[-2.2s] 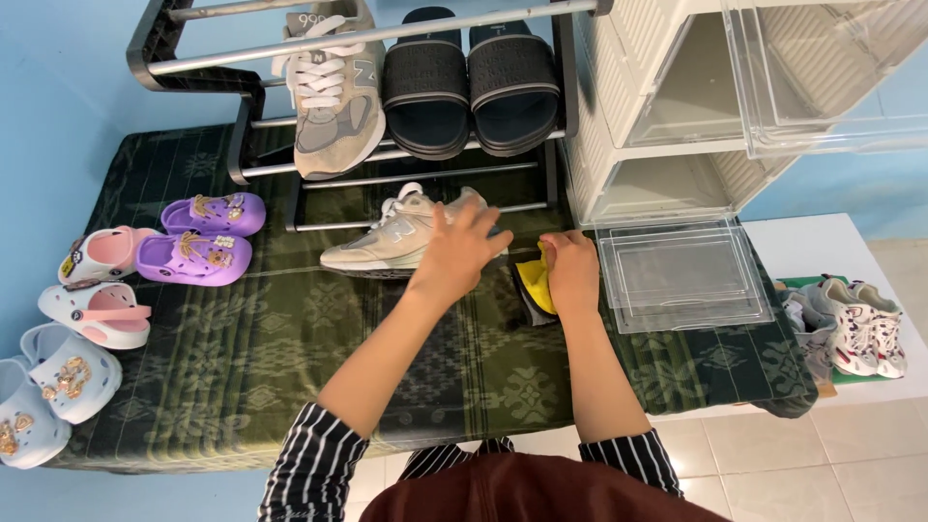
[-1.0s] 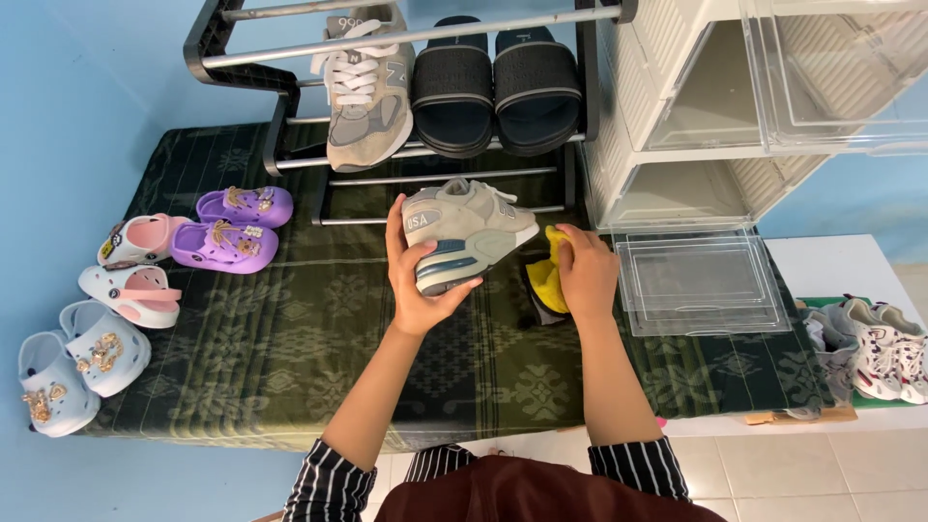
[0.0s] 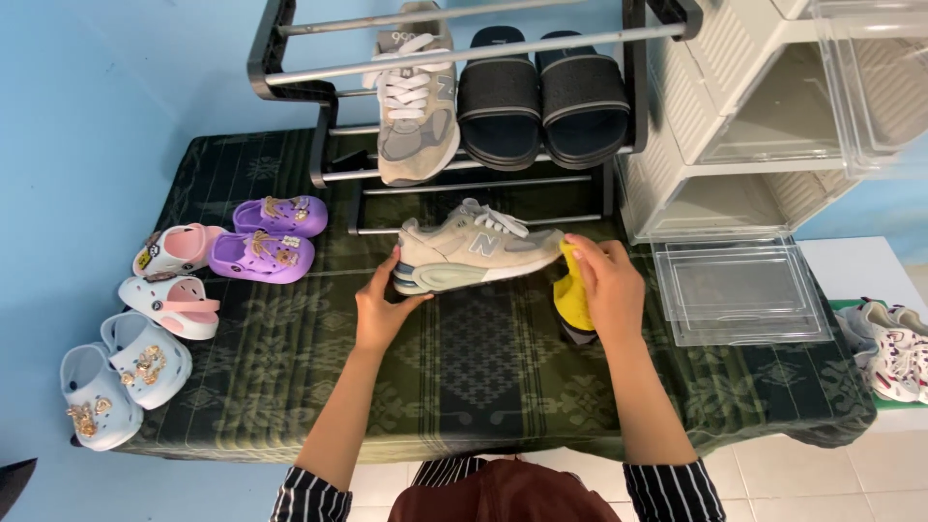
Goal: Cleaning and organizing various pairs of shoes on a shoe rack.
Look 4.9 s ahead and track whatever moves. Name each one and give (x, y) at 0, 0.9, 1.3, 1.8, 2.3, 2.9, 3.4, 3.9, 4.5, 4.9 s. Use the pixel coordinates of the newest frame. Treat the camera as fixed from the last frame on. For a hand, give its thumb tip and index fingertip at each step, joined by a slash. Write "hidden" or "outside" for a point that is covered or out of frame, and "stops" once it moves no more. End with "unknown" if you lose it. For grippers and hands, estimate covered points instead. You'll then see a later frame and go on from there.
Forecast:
yellow cleaning cloth: (574, 296) (481, 253) (478, 252) (476, 253) (463, 259) (476, 273) (474, 266) (470, 275) (477, 307) (485, 307)
left hand: (431, 295)/(398, 246) (424, 291)/(399, 251) (425, 291)/(399, 250) (425, 290)/(399, 249) (425, 290)/(400, 249) (425, 290)/(400, 248) (426, 290)/(401, 249) (422, 291)/(399, 249) (424, 287)/(431, 262) (422, 287)/(434, 265)
right hand: (573, 255)/(570, 240) (446, 276)/(441, 261) (438, 278)/(434, 265) (441, 278)/(431, 262) (426, 288)/(418, 268) (437, 298)/(427, 277) (432, 291)/(423, 267) (425, 293)/(415, 270) (479, 277)/(471, 251) (490, 273)/(485, 253)

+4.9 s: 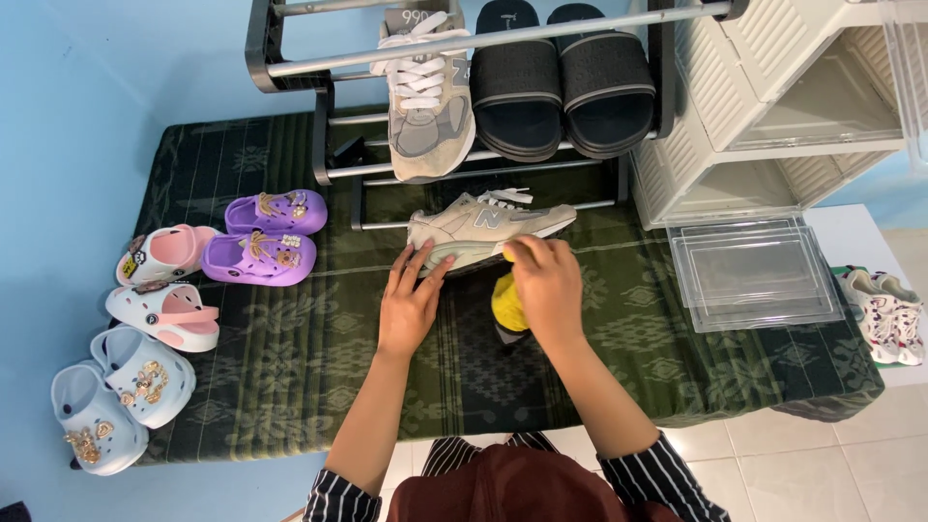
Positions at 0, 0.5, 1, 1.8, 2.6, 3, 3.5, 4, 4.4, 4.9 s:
grey New Balance sneaker: (484, 229) (486, 230) (487, 231) (486, 229) (485, 230) (484, 230) (484, 230) (483, 229) (488, 230) (505, 265)
yellow cleaning cloth: (509, 302) (529, 291) (530, 290) (536, 286) (541, 281) (541, 278) (545, 275) (502, 245) (476, 262) (491, 306)
left hand: (437, 281)/(451, 259) (438, 281)/(451, 261) (437, 281)/(451, 260) (436, 282)/(450, 260) (437, 282)/(451, 260) (436, 281)/(451, 259) (432, 281)/(428, 255) (364, 267)/(367, 249) (375, 269)/(379, 252) (436, 284)/(425, 260)
right hand: (512, 266)/(507, 245) (538, 258)/(531, 238) (546, 255)/(535, 236) (559, 249)/(549, 230) (563, 252)/(555, 231) (565, 248)/(558, 229) (564, 248)/(553, 229) (457, 265)/(451, 247) (424, 293)/(418, 271) (457, 330)/(440, 312)

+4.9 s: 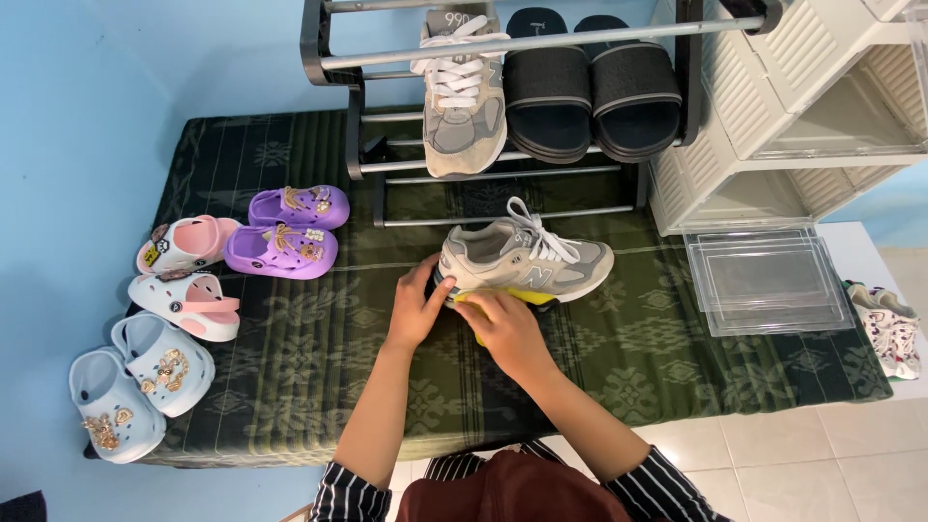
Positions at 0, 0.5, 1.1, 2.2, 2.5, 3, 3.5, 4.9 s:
grey New Balance sneaker: (522, 262) (524, 270) (522, 267) (501, 252) stops
yellow cleaning cloth: (510, 302) (531, 308) (526, 313) (513, 317) (545, 312) (533, 299) (549, 298) (550, 301)
left hand: (455, 278)/(443, 255) (473, 295)/(447, 253) (488, 303)/(461, 259) (459, 278)/(426, 241) (454, 274)/(420, 239) stops
right hand: (476, 324)/(461, 305) (485, 329)/(475, 313) (492, 327)/(487, 313) (512, 318)/(508, 300) (555, 293)/(553, 273) (540, 284)/(534, 263) (570, 270)/(568, 250) (568, 268)/(566, 251)

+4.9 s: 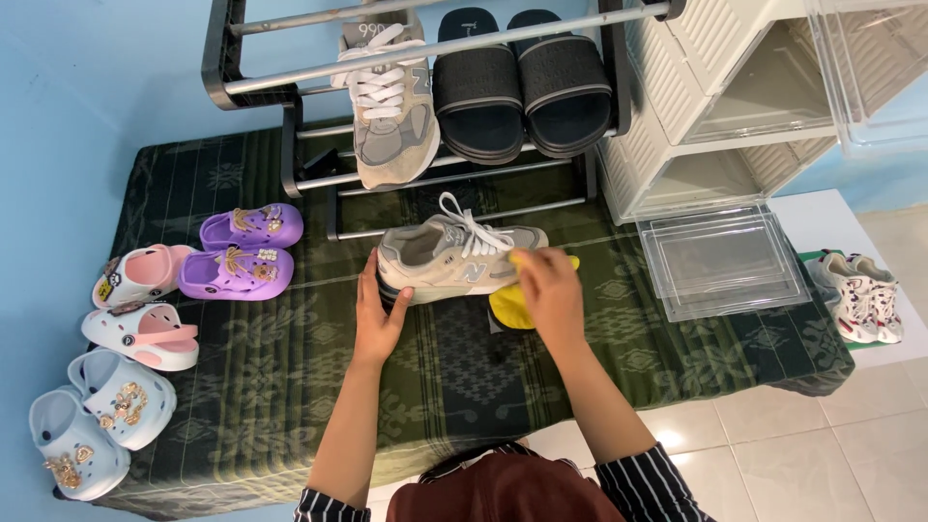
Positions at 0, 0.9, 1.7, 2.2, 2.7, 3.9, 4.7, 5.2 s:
grey New Balance sneaker: (460, 258) (463, 262) (463, 259) (466, 293) (457, 298) (330, 301) (312, 187) (312, 176)
yellow cleaning cloth: (513, 303) (522, 300) (527, 299) (567, 307) (582, 304) stops
left hand: (411, 287)/(376, 249) (478, 257)/(450, 257) (481, 259)/(446, 240) (454, 299)/(445, 259) (449, 317)/(416, 286) (328, 354)/(282, 295) (301, 227)/(268, 177) (306, 227)/(269, 180)
right hand: (524, 269)/(519, 253) (535, 259)/(526, 242) (543, 265)/(527, 248) (560, 269)/(561, 251) (488, 318)/(493, 288) (364, 365)/(373, 295) (340, 236)/(354, 179) (346, 235)/(358, 185)

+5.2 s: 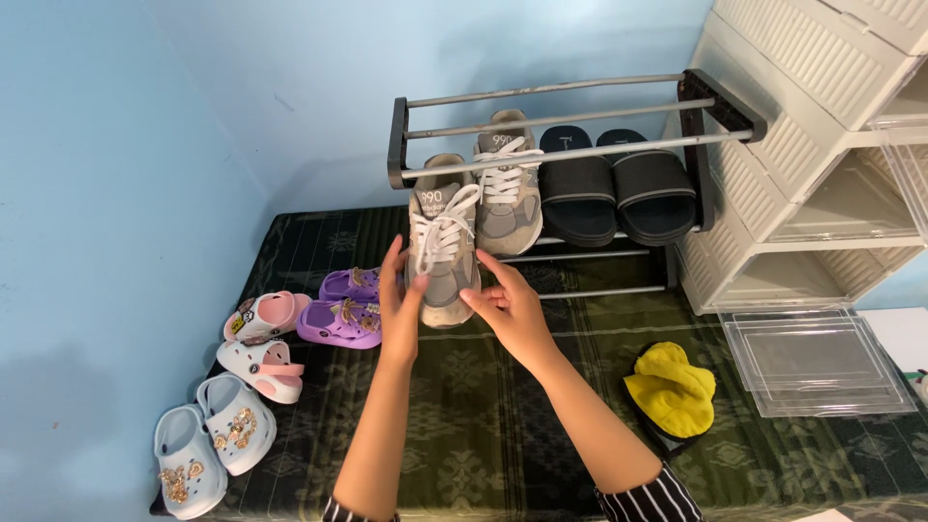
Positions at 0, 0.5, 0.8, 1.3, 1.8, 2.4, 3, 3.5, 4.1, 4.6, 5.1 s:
grey New Balance sneaker: (444, 242) (446, 242) (445, 237) (447, 210) (445, 214) (443, 210) stops
left hand: (431, 284)/(405, 242) (446, 321)/(457, 293) (444, 313)/(457, 293) (447, 279)/(459, 260) (448, 284)/(462, 255) (443, 277)/(458, 258) (438, 276)/(455, 255) (439, 276)/(453, 256) (440, 271)/(456, 252) (446, 270)/(458, 252) (450, 271)/(461, 253)
right hand: (467, 294)/(478, 253) (517, 260)/(496, 230) (534, 261)/(504, 236) (532, 257)/(511, 232) (511, 266)/(504, 232) (513, 253)/(489, 236) (509, 246)/(486, 231) (515, 252)/(491, 237) (515, 252)/(489, 235) (513, 261)/(499, 242) (516, 262)/(502, 243)

